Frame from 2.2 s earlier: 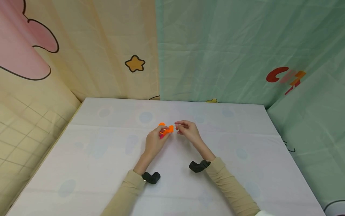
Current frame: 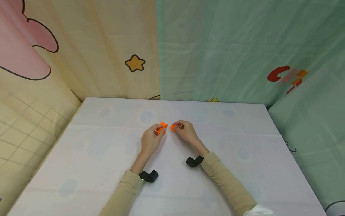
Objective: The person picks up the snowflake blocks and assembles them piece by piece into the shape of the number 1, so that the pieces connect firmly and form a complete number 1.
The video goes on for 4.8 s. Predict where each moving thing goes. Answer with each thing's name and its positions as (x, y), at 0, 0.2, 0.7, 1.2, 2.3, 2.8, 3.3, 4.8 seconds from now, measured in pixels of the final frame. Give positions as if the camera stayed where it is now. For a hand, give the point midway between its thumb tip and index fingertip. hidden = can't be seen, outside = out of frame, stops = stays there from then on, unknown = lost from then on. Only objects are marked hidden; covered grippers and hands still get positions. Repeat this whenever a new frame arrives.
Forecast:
pink and orange snowflake block chain: (160, 130) (161, 130) (162, 131) (164, 131) (161, 132) (160, 134) (151, 131) (149, 129)
orange snowflake block: (173, 127) (175, 125) (174, 122) (172, 123) (170, 126) (168, 128) (158, 123) (155, 123)
left hand: (163, 128) (164, 129) (167, 130) (168, 130) (165, 129) (165, 129) (154, 127) (152, 126)
right hand: (173, 127) (174, 124) (174, 120) (172, 121) (171, 123) (169, 124) (164, 124) (158, 132)

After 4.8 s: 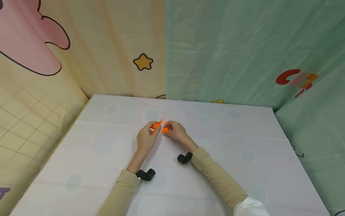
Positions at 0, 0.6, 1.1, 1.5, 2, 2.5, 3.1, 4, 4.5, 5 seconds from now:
pink and orange snowflake block chain: (155, 128) (159, 128) (164, 127) (167, 128) (168, 129) (170, 128) (172, 127) (172, 128) (171, 127) (164, 121)
orange snowflake block: (161, 122) (166, 123) (170, 123) (173, 124) (174, 124) (175, 125) (177, 125) (177, 124) (176, 124) (166, 118)
orange snowflake block: (165, 130) (170, 129) (177, 123) (180, 120) (178, 119) (179, 120) (180, 121) (180, 121) (178, 120) (167, 113)
left hand: (158, 125) (163, 125) (167, 125) (171, 127) (171, 128) (173, 127) (175, 127) (175, 127) (173, 126) (164, 121)
right hand: (163, 131) (168, 130) (175, 122) (178, 118) (177, 118) (177, 119) (179, 120) (179, 118) (178, 117) (174, 114)

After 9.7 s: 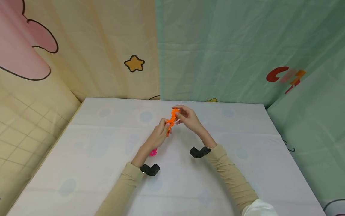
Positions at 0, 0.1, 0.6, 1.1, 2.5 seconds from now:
pink and orange snowflake block chain: (168, 131) (169, 132) (169, 133) (172, 134) (177, 132)
orange snowflake block: (171, 122) (172, 122) (172, 123) (174, 127) (178, 126)
right hand: (173, 111) (173, 112) (175, 112) (176, 113) (178, 116)

